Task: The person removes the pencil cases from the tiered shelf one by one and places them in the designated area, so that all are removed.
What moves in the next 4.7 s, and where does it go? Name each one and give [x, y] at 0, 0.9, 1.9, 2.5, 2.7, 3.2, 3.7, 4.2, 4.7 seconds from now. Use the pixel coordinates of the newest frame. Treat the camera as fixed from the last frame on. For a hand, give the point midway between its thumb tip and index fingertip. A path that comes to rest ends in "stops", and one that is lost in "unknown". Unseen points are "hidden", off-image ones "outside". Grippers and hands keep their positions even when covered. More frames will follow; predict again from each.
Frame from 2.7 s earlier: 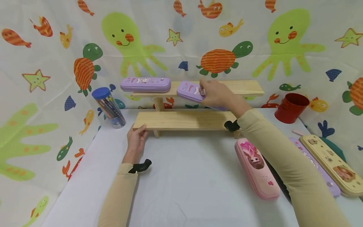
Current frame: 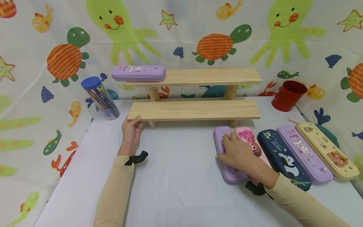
purple cartoon pencil case: [138, 73] [138, 73] [138, 73] [139, 73] [139, 73] [140, 75] [150, 77] [158, 80] [166, 91]
right hand: [219, 145] [215, 140] [164, 91] [153, 76] [150, 77] [152, 77] [154, 79] [158, 83] [168, 93]

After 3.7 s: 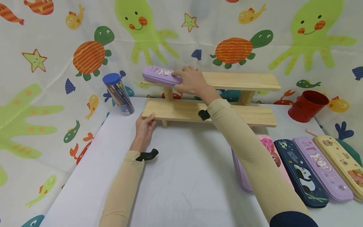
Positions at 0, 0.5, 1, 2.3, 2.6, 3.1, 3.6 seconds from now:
purple cartoon pencil case: [167, 77] [174, 80] [182, 92] [204, 139] [207, 148] [209, 155] [220, 159]
right hand: [171, 79] [175, 83] [184, 94] [201, 142] [202, 150] [203, 155] [210, 156]

